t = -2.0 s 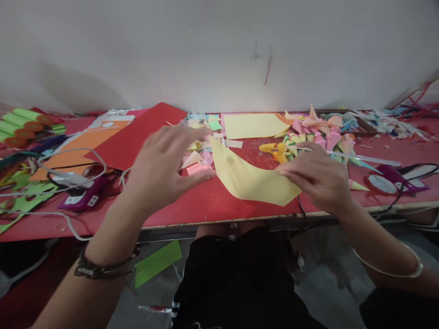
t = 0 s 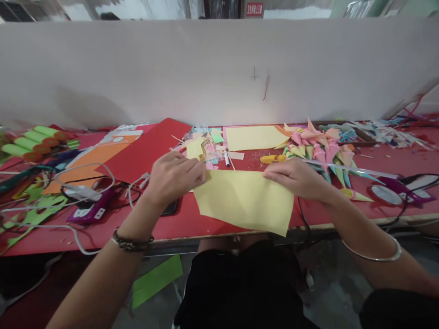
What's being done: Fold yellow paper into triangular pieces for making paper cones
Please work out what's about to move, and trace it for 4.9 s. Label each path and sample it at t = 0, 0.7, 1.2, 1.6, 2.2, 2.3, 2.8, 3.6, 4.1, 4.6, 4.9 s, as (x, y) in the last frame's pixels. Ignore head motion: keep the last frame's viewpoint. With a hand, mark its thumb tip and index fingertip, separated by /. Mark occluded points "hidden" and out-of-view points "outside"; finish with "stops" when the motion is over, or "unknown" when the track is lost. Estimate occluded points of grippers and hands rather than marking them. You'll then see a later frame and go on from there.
yellow paper sheet: (244, 199) (260, 179) (243, 199) (244, 191) (224, 181) (228, 181) (235, 179) (236, 186) (236, 189) (237, 194) (236, 195)
left hand: (196, 166)/(195, 176) (226, 179)/(228, 184) (251, 205)/(250, 203) (254, 213)/(243, 202) (169, 183)/(172, 184) (173, 181)/(169, 173) (226, 141)/(227, 141) (231, 143)/(223, 159) (222, 144)/(218, 161) (186, 166)/(185, 173) (181, 167)/(179, 174)
right hand: (264, 175)/(274, 185) (287, 157)/(287, 171) (241, 195)/(243, 183) (241, 197)/(238, 183) (280, 168)/(282, 180) (280, 169)/(282, 182) (279, 174)/(271, 176) (286, 163)/(273, 169) (284, 169)/(276, 180) (289, 169)/(286, 184) (292, 171)/(287, 184)

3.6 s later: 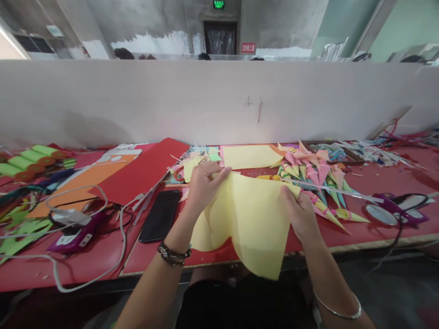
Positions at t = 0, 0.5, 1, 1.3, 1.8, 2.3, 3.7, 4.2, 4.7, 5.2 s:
yellow paper sheet: (235, 210) (234, 213) (235, 218) (234, 219) (235, 224) (252, 227) (234, 213) (231, 215) (231, 219) (234, 220)
left hand: (229, 168)/(221, 182) (221, 168)/(217, 184) (185, 190)/(184, 196) (180, 190)/(178, 197) (176, 223)/(186, 214) (194, 254)/(189, 263) (194, 227)/(197, 237) (180, 222)/(186, 235) (177, 221)/(183, 229) (176, 219)/(177, 232)
right hand: (282, 186)/(271, 192) (281, 192)/(274, 202) (286, 192)/(284, 207) (289, 193)/(286, 207) (287, 191)/(282, 202) (287, 191)/(280, 198) (273, 207)/(264, 209) (273, 208)/(264, 210) (275, 208)/(266, 209) (278, 208)/(269, 208)

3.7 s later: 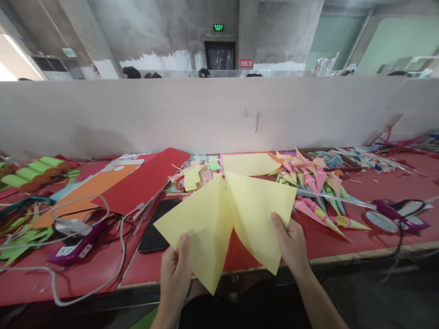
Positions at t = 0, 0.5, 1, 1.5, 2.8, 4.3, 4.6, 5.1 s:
yellow paper sheet: (233, 221) (231, 224) (232, 227) (234, 229) (267, 225) (258, 214) (250, 218) (232, 218)
yellow paper half sheet: hidden hidden hidden hidden (187, 240) (209, 182) stops
left hand: (194, 235)/(197, 246) (180, 231)/(186, 244) (178, 229)/(183, 239) (177, 227)/(178, 241) (162, 228)/(164, 242) (226, 226)/(227, 220) (228, 230)/(233, 226) (230, 222)/(237, 220)
right hand: (271, 214)/(263, 217) (273, 216)/(264, 219) (275, 216)/(266, 218) (277, 216)/(269, 217) (288, 217)/(283, 225) (263, 225)/(265, 226) (264, 227)/(262, 225) (245, 246)/(232, 240)

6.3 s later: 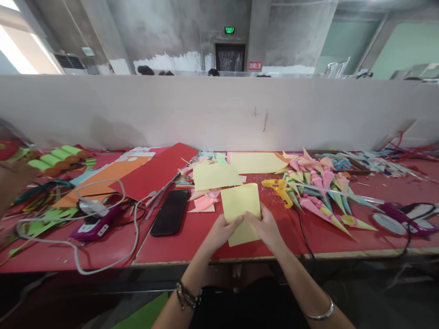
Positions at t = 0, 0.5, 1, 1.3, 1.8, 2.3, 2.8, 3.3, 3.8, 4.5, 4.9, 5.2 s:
yellow paper sheet: (241, 210) (243, 213) (245, 215) (246, 213) (246, 218) (246, 217) (244, 220) (247, 222) (246, 223) (245, 225) (236, 227) (231, 239)
left hand: (245, 216)/(246, 209) (244, 216)/(246, 213) (250, 236)/(250, 238) (247, 233)/(249, 234) (247, 233)/(243, 240) (244, 229)/(244, 237) (244, 234)/(244, 237) (248, 244)/(246, 238) (247, 235)/(250, 223) (248, 222)/(251, 215) (236, 217)/(237, 216) (239, 228)/(227, 238)
right hand: (245, 213)/(246, 204) (246, 213)/(245, 208) (248, 212)/(248, 209) (246, 215)/(248, 207) (257, 214)/(249, 207) (251, 215)/(247, 211) (256, 212)/(256, 197) (254, 208)/(251, 201) (251, 209)/(248, 203) (249, 211)/(248, 204) (249, 209)/(248, 198) (244, 212)/(243, 215)

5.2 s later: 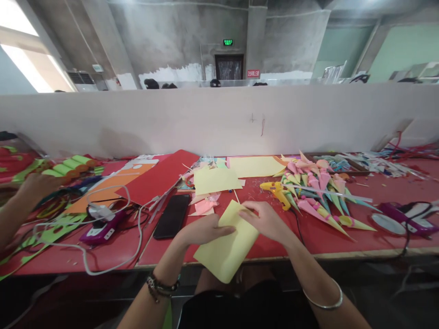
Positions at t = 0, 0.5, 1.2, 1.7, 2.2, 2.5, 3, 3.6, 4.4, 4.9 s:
yellow paper sheet: (228, 240) (236, 229) (241, 230) (245, 233) (240, 225) (242, 219) stops
left hand: (236, 230)/(226, 240) (238, 209)/(229, 218) (233, 212)/(233, 218) (240, 214)/(239, 216) (238, 212)/(239, 212) (238, 208)/(238, 208) (237, 208)/(238, 208) (248, 233)/(258, 227) (220, 260)/(233, 240) (218, 259)/(231, 242)
right hand: (241, 213)/(240, 217) (250, 204)/(253, 215) (252, 205)/(257, 218) (255, 209)/(261, 221) (252, 226)/(247, 221) (239, 243)/(235, 225) (244, 250)/(238, 231) (258, 245)/(255, 228) (233, 235)/(237, 227) (260, 224)/(261, 219)

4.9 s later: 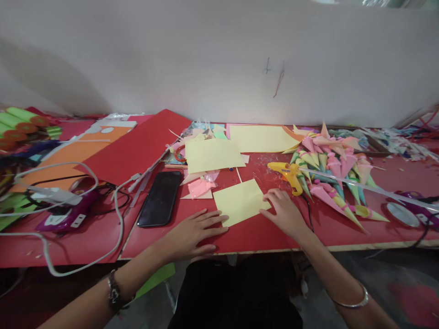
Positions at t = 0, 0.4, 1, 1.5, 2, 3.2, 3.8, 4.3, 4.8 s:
yellow paper sheet: (241, 202) (241, 201) (234, 228) (247, 215) (237, 234) (245, 244) (244, 226) (241, 232) (248, 232)
left hand: (215, 249)/(230, 230) (216, 243)/(230, 231) (224, 248)/(234, 235) (226, 222)/(218, 209) (245, 240)/(234, 234) (251, 249)/(245, 249) (213, 231)/(216, 235) (228, 202)/(226, 180) (239, 199)/(233, 209)
right hand: (262, 209)/(264, 203) (276, 204)/(263, 196) (258, 245)/(247, 230) (259, 223)/(256, 230) (232, 258)/(239, 246) (248, 264)/(248, 250) (276, 202)/(281, 213) (267, 223)/(257, 222) (273, 206)/(264, 205)

